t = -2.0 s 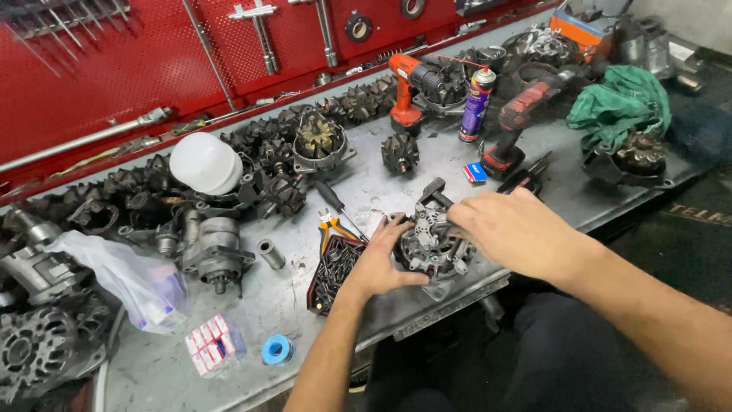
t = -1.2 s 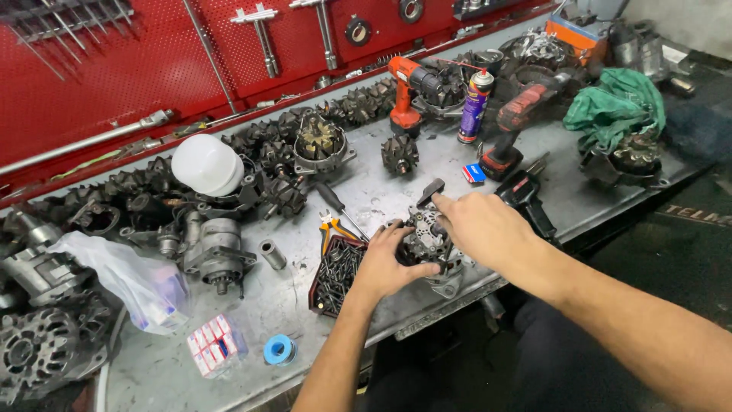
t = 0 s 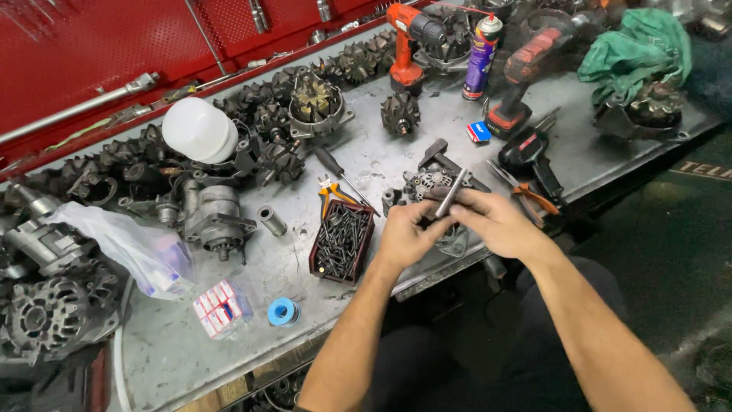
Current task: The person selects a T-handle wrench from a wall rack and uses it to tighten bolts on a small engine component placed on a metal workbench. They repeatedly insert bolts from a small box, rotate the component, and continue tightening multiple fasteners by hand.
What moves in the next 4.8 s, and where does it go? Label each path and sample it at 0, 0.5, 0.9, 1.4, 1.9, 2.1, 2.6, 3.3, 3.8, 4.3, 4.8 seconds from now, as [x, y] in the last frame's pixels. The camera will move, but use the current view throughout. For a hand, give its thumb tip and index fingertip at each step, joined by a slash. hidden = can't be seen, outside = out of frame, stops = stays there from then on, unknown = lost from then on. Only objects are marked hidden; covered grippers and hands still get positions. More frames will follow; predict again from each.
silver alternator: [430, 197] [429, 194] [427, 197] [421, 199] [417, 198] [414, 196] [418, 216] [419, 211] stops
steel T-handle wrench: [451, 195] [456, 190] [447, 198] [461, 194] [459, 201] [434, 199] [413, 210] [406, 209] [412, 207] [442, 211] [433, 216]
left hand: [452, 222]/[446, 219] [456, 218]/[436, 215] [449, 222]/[428, 228] [452, 231]/[427, 233] [454, 227]/[438, 212] [454, 224]/[435, 214] [419, 242]/[409, 202] [428, 242]/[411, 203] [425, 235]/[413, 215] [438, 235]/[426, 230] [437, 241]/[424, 224]
right hand: [450, 203]/[437, 199] [448, 206]/[449, 203] [439, 216]/[446, 209] [433, 198]/[461, 194] [458, 190]/[455, 174] [445, 194]/[454, 173] [415, 193]/[422, 177] [420, 190]/[413, 192] [432, 197]/[424, 188] [413, 159]/[399, 153] [433, 204]/[423, 180]

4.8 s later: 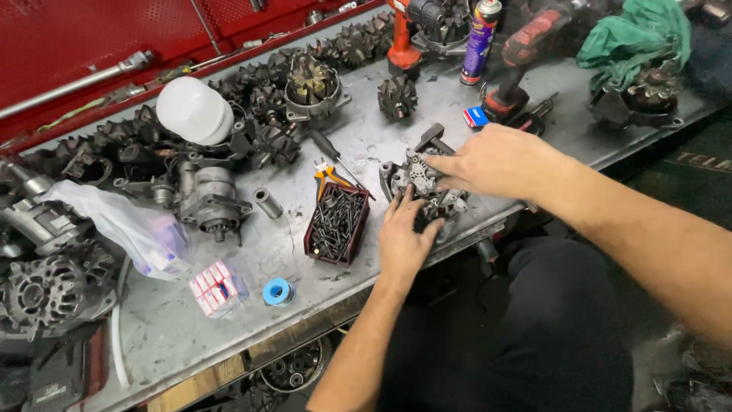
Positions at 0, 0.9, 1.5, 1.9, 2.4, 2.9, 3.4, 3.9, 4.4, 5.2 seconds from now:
steel T-handle wrench: [439, 195] [446, 168] [458, 181] [470, 173] [469, 179] [464, 175] [458, 169] [457, 169] [460, 185] [459, 177]
left hand: [442, 221]/[429, 204] [470, 201]/[455, 190] [473, 197]/[457, 194] [473, 196]/[461, 196] [473, 197]/[459, 196] [470, 194]/[459, 194] [466, 194]/[456, 194] [464, 198]/[457, 194] [462, 205]/[456, 202] [428, 228]/[413, 158]
right hand: [440, 183]/[430, 158] [465, 165]/[474, 160] [472, 176]/[473, 166] [488, 179]/[467, 160] [482, 173]/[460, 159] [483, 177]/[454, 166] [466, 178]/[460, 161] [483, 172]/[447, 162] [466, 167]/[454, 134] [454, 179]/[479, 175]

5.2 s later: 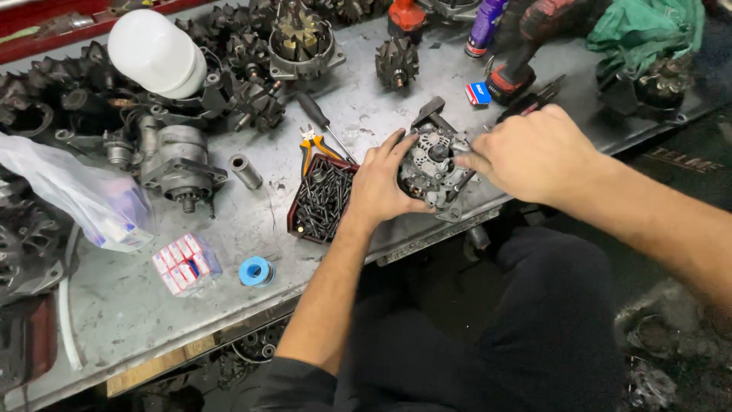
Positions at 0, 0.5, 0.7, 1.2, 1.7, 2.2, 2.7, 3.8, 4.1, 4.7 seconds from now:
silver alternator: [435, 169] [427, 170] [427, 169] [428, 169] [432, 160] [435, 158] [439, 161] [452, 165] stops
steel T-handle wrench: [469, 160] [477, 154] [476, 155] [475, 143] [472, 145] [488, 129] [488, 154] [493, 168] [478, 174] [489, 172]
left hand: [426, 211]/[417, 134] [437, 218]/[417, 135] [435, 215]/[416, 133] [437, 209]/[414, 133] [419, 194]/[411, 155] [430, 199]/[408, 149] [428, 200]/[410, 152] [490, 198]/[477, 195] [488, 207]/[476, 195] [484, 207]/[473, 184]
right hand: [464, 162]/[490, 160] [457, 132]/[474, 163] [503, 157]/[459, 159] [446, 160]/[458, 152] [477, 147]/[466, 132] [477, 135]/[476, 116] [495, 147]/[490, 128] [501, 159]/[474, 148] [488, 172]/[483, 148] [503, 171]/[513, 149]

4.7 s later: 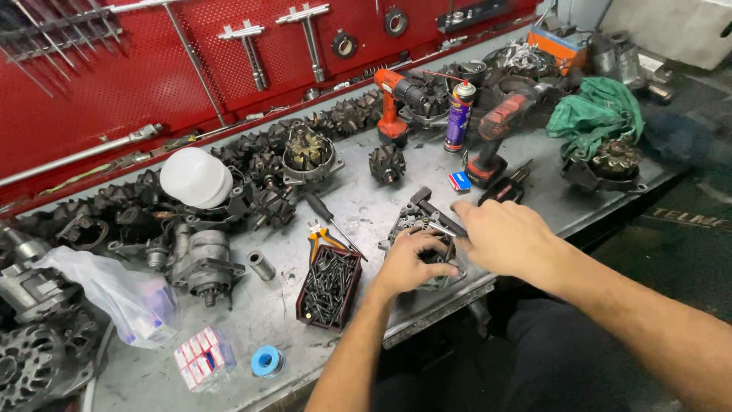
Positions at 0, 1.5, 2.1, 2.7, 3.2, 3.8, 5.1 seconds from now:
steel T-handle wrench: [453, 245] [441, 240] [440, 230] [452, 239] [448, 240] [453, 230] [462, 222]
left hand: [457, 275]/[446, 256] [430, 284]/[418, 220] [429, 283]/[418, 224] [425, 286]/[409, 209] [419, 281]/[406, 208] [421, 279]/[402, 210] [438, 279]/[403, 219]
right hand: [462, 243]/[469, 225] [442, 243]/[453, 225] [440, 233]/[455, 226] [458, 227]/[466, 222] [453, 230]/[443, 219] [467, 246]/[443, 215] [454, 204]/[453, 210]

